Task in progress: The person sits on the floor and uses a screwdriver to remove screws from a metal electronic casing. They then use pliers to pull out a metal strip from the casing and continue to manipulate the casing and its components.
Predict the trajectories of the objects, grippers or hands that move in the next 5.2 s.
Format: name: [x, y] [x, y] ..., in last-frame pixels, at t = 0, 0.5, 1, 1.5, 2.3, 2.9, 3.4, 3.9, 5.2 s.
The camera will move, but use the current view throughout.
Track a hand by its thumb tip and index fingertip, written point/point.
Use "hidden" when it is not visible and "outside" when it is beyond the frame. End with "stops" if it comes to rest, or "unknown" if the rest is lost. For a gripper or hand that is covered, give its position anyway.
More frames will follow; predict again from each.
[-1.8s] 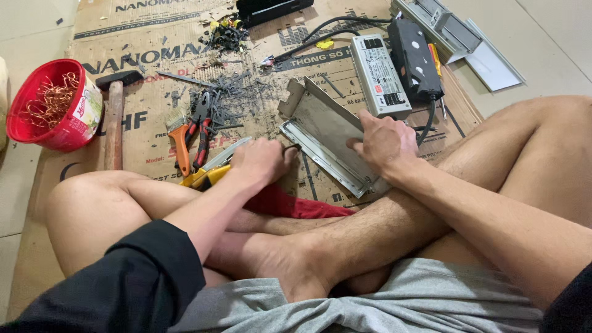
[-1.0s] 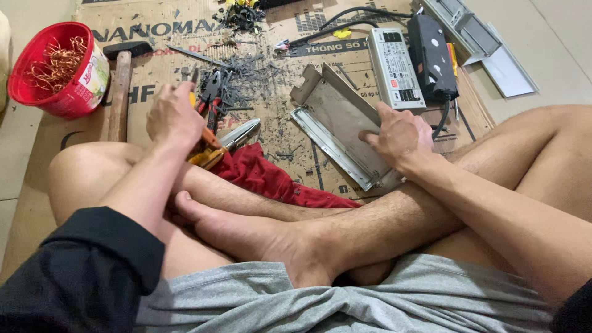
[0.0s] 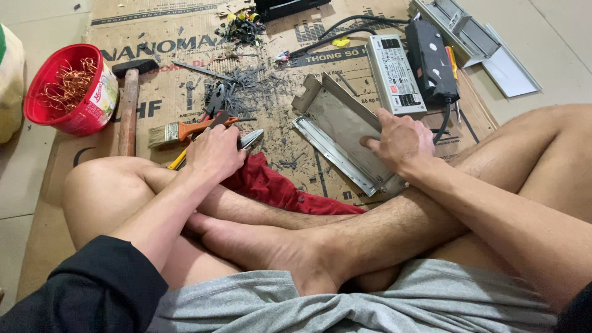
yellow-handled knife: [250, 139] [250, 139] [250, 139] [250, 139] [250, 139] [250, 139] [232, 146] [233, 137] [225, 134]
amber-handled screwdriver: [248, 145] [249, 145] [247, 146] [248, 145] [243, 124] [256, 169] [281, 157] stops
left hand: [244, 151]/[234, 142] [244, 152]/[234, 143] [245, 151]/[237, 143] [245, 152]/[236, 143] [240, 135]/[239, 134] [263, 143]/[260, 152] [239, 143]/[236, 143] [271, 122]/[264, 128] [268, 133]/[268, 140]

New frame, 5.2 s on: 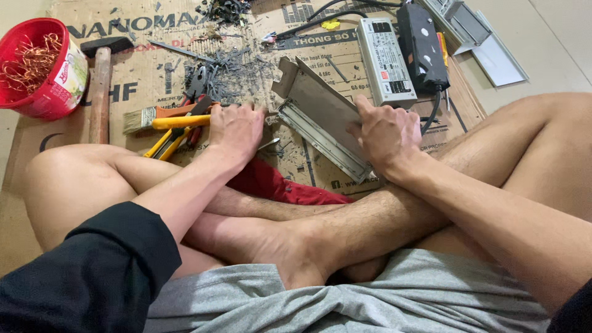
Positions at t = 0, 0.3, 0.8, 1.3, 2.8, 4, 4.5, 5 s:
yellow-handled knife: [205, 119] [206, 111] [208, 113] [204, 114] [214, 119] [212, 119] [210, 112] [215, 108]
left hand: [253, 120]/[254, 128] [260, 113]/[255, 121] [259, 115]/[256, 121] [259, 114]/[252, 120] [269, 115]/[262, 123] [266, 120]/[263, 125] [263, 111]/[258, 118] [269, 111]/[260, 119]

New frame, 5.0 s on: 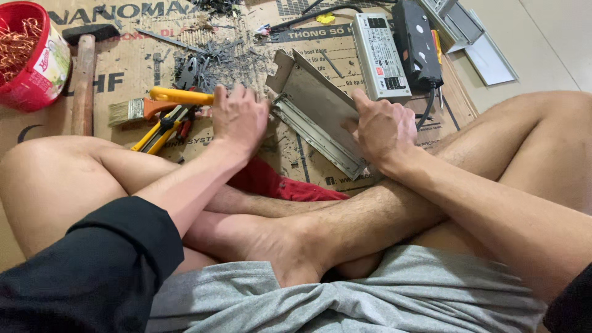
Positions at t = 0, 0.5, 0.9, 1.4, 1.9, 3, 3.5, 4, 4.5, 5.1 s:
yellow-handled knife: [207, 100] [218, 95] [209, 95] [214, 92] [212, 94] [199, 101] [214, 108] [218, 97] [214, 86] [225, 94]
left hand: [263, 105]/[253, 113] [269, 114]/[264, 112] [265, 104]/[253, 108] [265, 110]/[260, 111] [263, 109]/[261, 111] [249, 108]/[249, 114] [256, 102]/[257, 105] [257, 99]/[255, 104] [264, 93]/[260, 93] [270, 98]/[264, 100]

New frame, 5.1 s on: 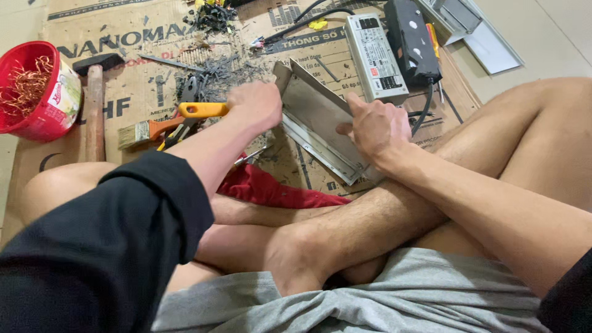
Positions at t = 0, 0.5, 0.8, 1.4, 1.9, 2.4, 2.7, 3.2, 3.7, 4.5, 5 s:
yellow-handled knife: [224, 109] [223, 102] [225, 102] [226, 121] [235, 146] [236, 145] [237, 151] [239, 150] [235, 148] [232, 137] [232, 128]
left hand: [267, 109]/[263, 111] [267, 102]/[262, 107] [271, 107]/[266, 108] [267, 113]/[265, 116] [268, 112]/[271, 122] [271, 113]/[271, 121] [274, 105]/[273, 121] [272, 108]/[276, 116] [274, 103]/[274, 116] [263, 105]/[267, 113] [265, 109]/[267, 116]

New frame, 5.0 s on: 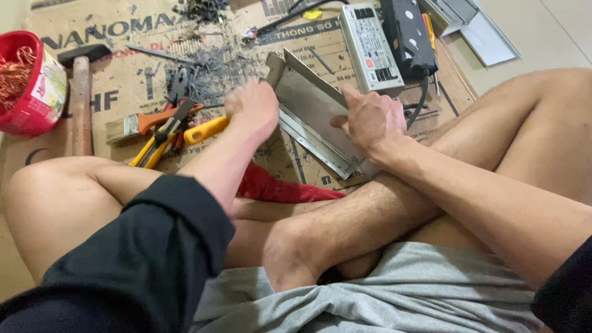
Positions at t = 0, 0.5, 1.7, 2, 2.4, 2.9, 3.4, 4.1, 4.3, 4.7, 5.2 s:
grey metal casing: [315, 112] [311, 114] [321, 120] stops
yellow-handled knife: [225, 121] [194, 117] [181, 129] [182, 129] [183, 125] [184, 126] [185, 125] [199, 118] [195, 123] stops
left hand: [258, 102]/[260, 109] [248, 106]/[245, 113] [246, 140]/[242, 142] [246, 142]/[244, 142] [251, 140]/[245, 141] [250, 141]/[244, 141] [248, 141]/[244, 142] [242, 144]/[240, 150] [242, 140]/[242, 146] [244, 144]/[245, 148] [245, 146]/[247, 148]
right hand: [335, 122]/[351, 107] [338, 130]/[345, 112] [296, 159]/[295, 145] [293, 156]/[294, 144] [287, 153]/[293, 144] [290, 154]/[292, 141] [288, 153]/[294, 143] [292, 152]/[294, 142] [289, 154]/[294, 143] [288, 153]/[297, 144] [288, 153]/[298, 146]

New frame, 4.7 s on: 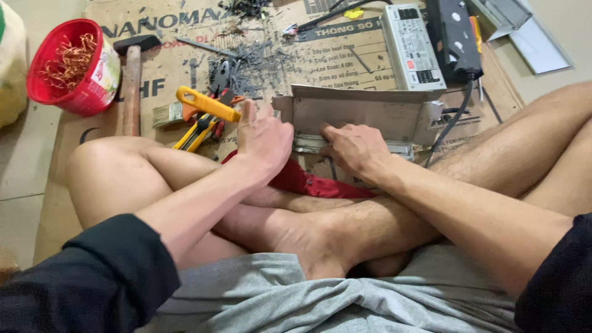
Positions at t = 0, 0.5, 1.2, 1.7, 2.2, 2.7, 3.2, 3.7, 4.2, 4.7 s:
yellow-handled knife: [233, 116] [235, 119] [229, 123] [238, 105] [240, 101] [246, 101] [240, 121] [235, 131] [231, 132] [244, 119]
right hand: [321, 150]/[330, 142] [321, 150]/[331, 144] [324, 151]/[328, 139] [321, 150]/[329, 141] [321, 150]/[330, 142] [322, 151]/[329, 139] [323, 150]/[328, 138] [360, 136]/[357, 144] [331, 145]/[326, 146] [341, 147]/[355, 142]

